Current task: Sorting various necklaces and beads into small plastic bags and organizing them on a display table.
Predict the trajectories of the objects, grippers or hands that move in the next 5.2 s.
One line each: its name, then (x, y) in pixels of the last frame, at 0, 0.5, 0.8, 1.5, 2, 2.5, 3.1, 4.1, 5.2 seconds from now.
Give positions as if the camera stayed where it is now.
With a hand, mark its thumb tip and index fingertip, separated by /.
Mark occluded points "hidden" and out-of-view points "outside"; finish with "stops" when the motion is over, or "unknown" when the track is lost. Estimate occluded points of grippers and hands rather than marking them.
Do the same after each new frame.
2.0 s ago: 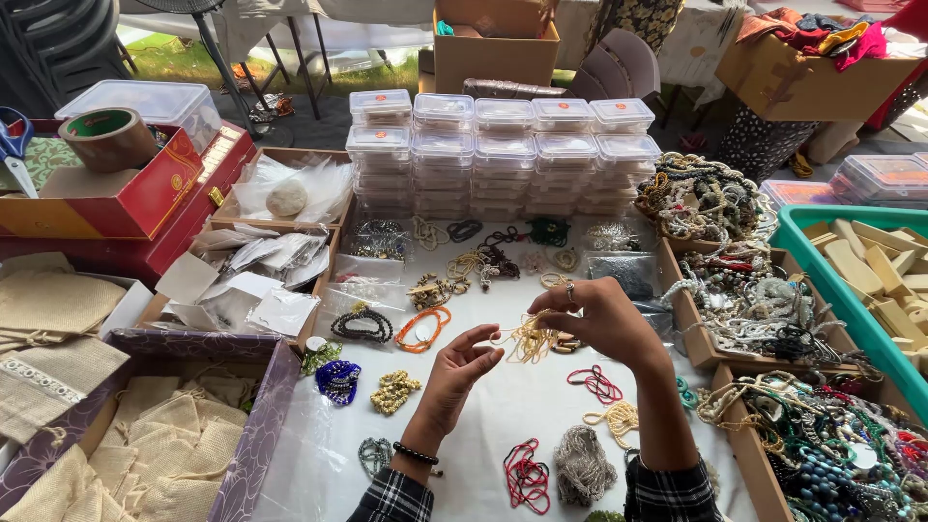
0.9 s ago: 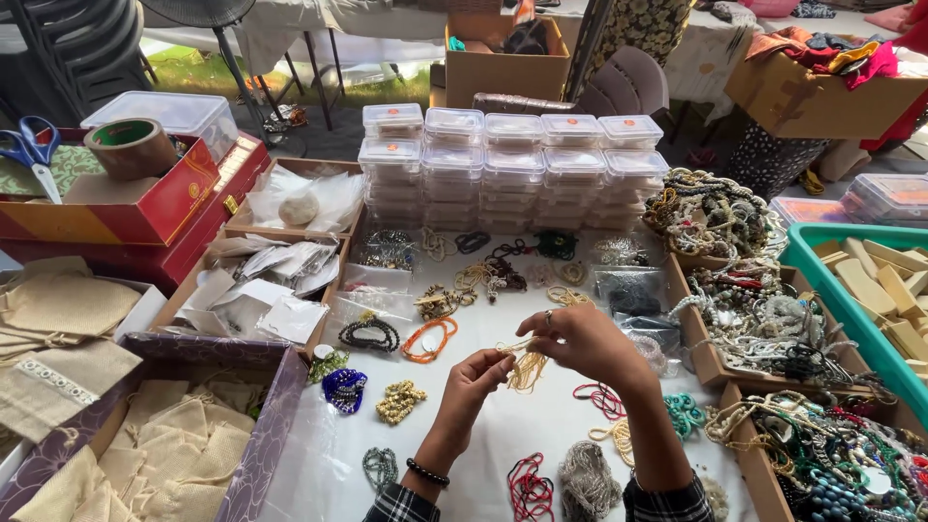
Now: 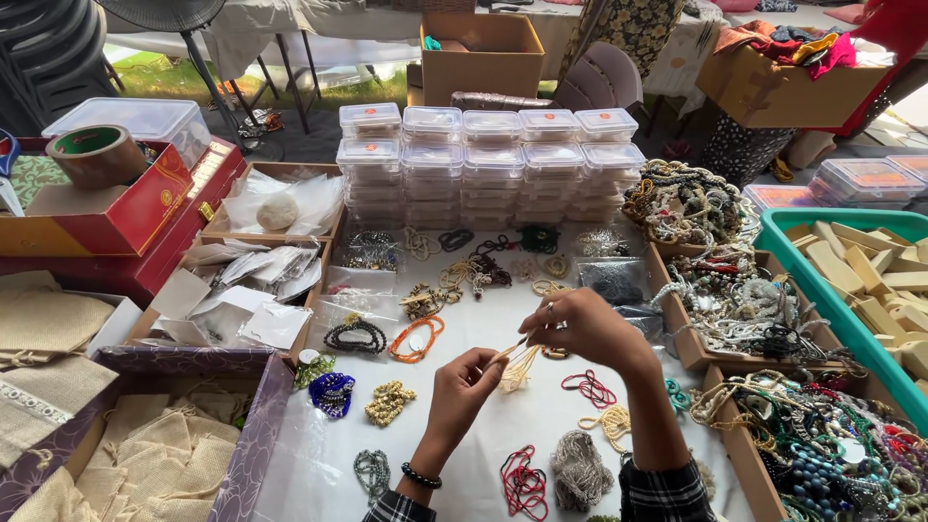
pale yellow multi-strand bead necklace: (516, 367) (498, 359) (481, 360) (486, 342) (562, 395) (565, 404) (537, 415) stops
left hand: (503, 364)/(505, 362) (455, 352)/(456, 346) (442, 346)/(458, 342) (400, 335)/(401, 353) (530, 380)/(534, 348) (543, 381)/(549, 368) (541, 377)/(545, 366) (531, 366)/(535, 358) (527, 361)/(530, 357)
right hand: (532, 341)/(522, 327) (542, 332)/(537, 331) (525, 304)/(518, 314) (581, 329)/(576, 340) (595, 343)/(564, 363) (564, 365)/(558, 377) (554, 374)/(548, 369) (542, 375)/(547, 362) (538, 375)/(541, 368)

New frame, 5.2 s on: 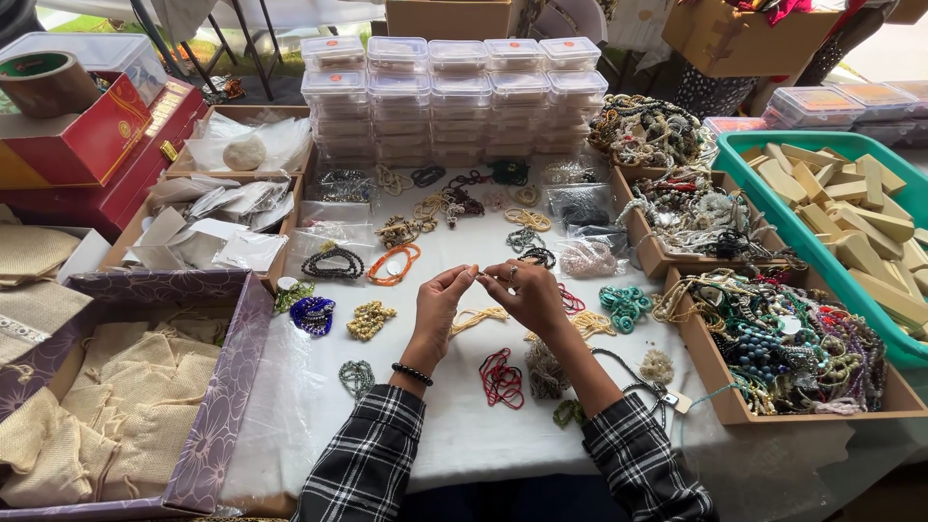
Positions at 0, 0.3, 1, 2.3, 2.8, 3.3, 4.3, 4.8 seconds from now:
pale yellow multi-strand bead necklace: (478, 316) (480, 316) (480, 316) (486, 314) (490, 309) (437, 310) (425, 321) (427, 318)
left hand: (473, 270)/(478, 271) (472, 271)/(477, 271) (474, 273)/(479, 272) (473, 267)/(478, 269) (426, 251)/(434, 244) (369, 248)/(377, 250) (409, 248)/(415, 233) (435, 257)/(436, 241)
right hand: (482, 280)/(486, 274) (482, 283)/(486, 272) (484, 283)/(493, 273) (484, 278)/(489, 272) (524, 246)/(516, 245) (595, 236)/(585, 233) (578, 232)/(572, 226) (574, 231)/(566, 228)

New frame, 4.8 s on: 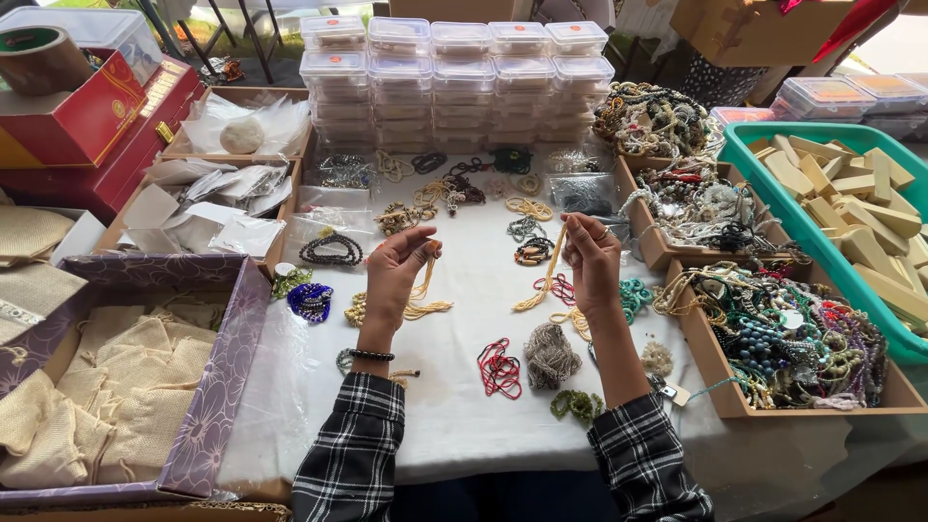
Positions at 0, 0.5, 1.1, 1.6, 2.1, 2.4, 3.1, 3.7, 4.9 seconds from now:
pale yellow multi-strand bead necklace: (423, 306) (479, 302) (479, 300) (503, 295) (518, 240) (495, 272) (488, 283) (490, 288) (496, 271)
left hand: (432, 244)/(433, 228) (467, 257)/(466, 250) (462, 257)/(464, 252) (472, 255)/(485, 257) (431, 242)/(434, 267) (436, 243)/(446, 230) (475, 264)/(480, 256) (475, 260)/(482, 258) (415, 242)/(419, 259)
right hand: (574, 220)/(566, 217) (470, 283)/(467, 270) (473, 280)/(467, 270) (497, 256)/(500, 251) (563, 218)/(571, 219) (522, 238)/(525, 237) (489, 260)/(492, 254) (489, 260)/(485, 248) (570, 223)/(573, 211)

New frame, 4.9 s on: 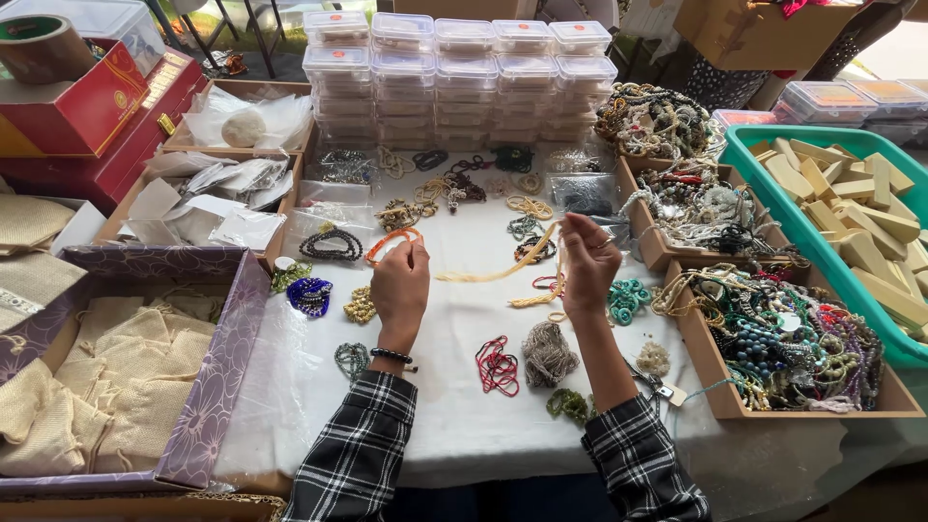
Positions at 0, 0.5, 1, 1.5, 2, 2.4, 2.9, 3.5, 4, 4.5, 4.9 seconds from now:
pale yellow multi-strand bead necklace: (500, 273) (488, 293) (493, 293) (494, 292) (488, 293) (487, 293) (489, 296) (484, 296) (495, 288) (489, 287) (481, 291)
left hand: (419, 243)/(423, 260) (482, 264)/(491, 256) (477, 261)/(484, 257) (481, 261)/(488, 257) (486, 268)/(490, 263) (483, 265)/(483, 261) (484, 266)/(484, 258) (479, 266)/(477, 250) (488, 273)/(498, 259) (465, 247)/(472, 243) (485, 268)/(494, 258)
right hand: (574, 226)/(578, 215) (494, 263)/(491, 253) (500, 263)/(499, 253) (497, 269)/(498, 256) (495, 269)/(501, 268) (487, 271)/(488, 257) (502, 262)/(488, 261) (492, 276)/(486, 271) (505, 264)/(502, 255) (505, 264)/(502, 256) (496, 272)/(492, 263)

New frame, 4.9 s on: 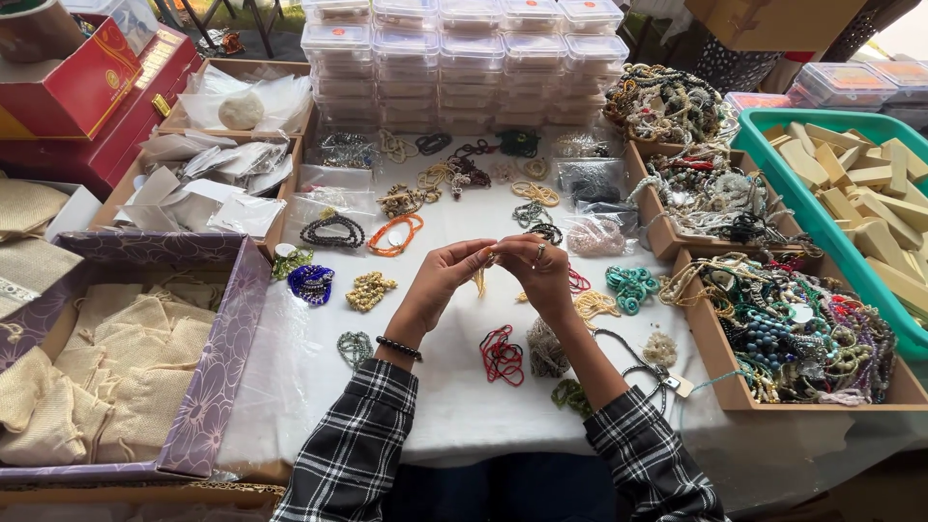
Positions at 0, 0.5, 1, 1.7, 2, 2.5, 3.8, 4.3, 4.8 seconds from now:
left hand: (487, 253)/(495, 243) (486, 253)/(500, 251) (475, 246)/(486, 245) (477, 247)/(486, 246) (478, 247)/(487, 245) (478, 248)/(484, 244) (478, 253)/(486, 245) (481, 253)/(488, 247) (467, 238)/(476, 235)

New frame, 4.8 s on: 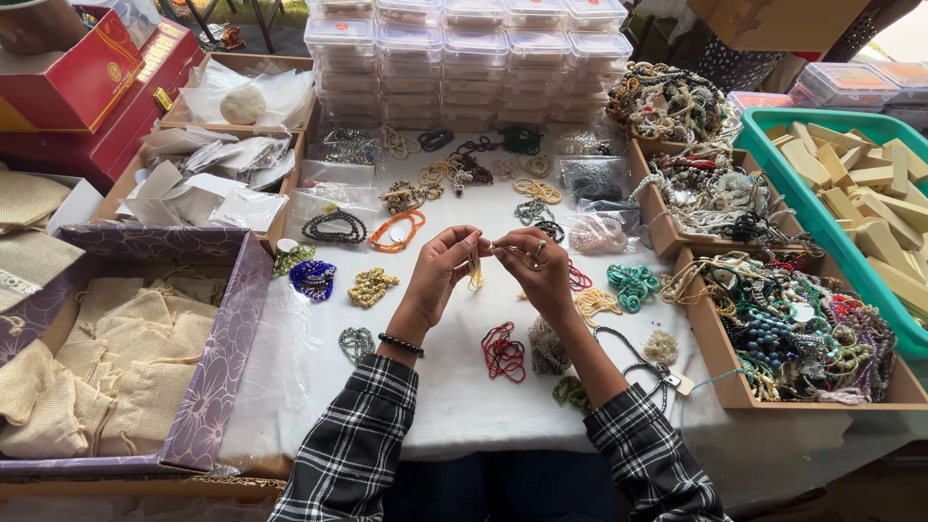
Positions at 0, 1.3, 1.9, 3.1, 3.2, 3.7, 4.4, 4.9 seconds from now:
pale yellow multi-strand bead necklace: (476, 273) (472, 279) (476, 279) (477, 280) (477, 278) (473, 279) (494, 247) (492, 246)
left hand: (471, 236)/(479, 232) (486, 248)/(489, 240) (488, 249)/(492, 242) (494, 252)/(495, 245) (493, 251)/(494, 243) (486, 246)/(489, 238) stops
right hand: (498, 254)/(497, 244) (498, 255)/(500, 244) (504, 247)/(497, 263) (509, 242)/(504, 261) (515, 241)/(504, 266) (496, 251)/(498, 239) stops

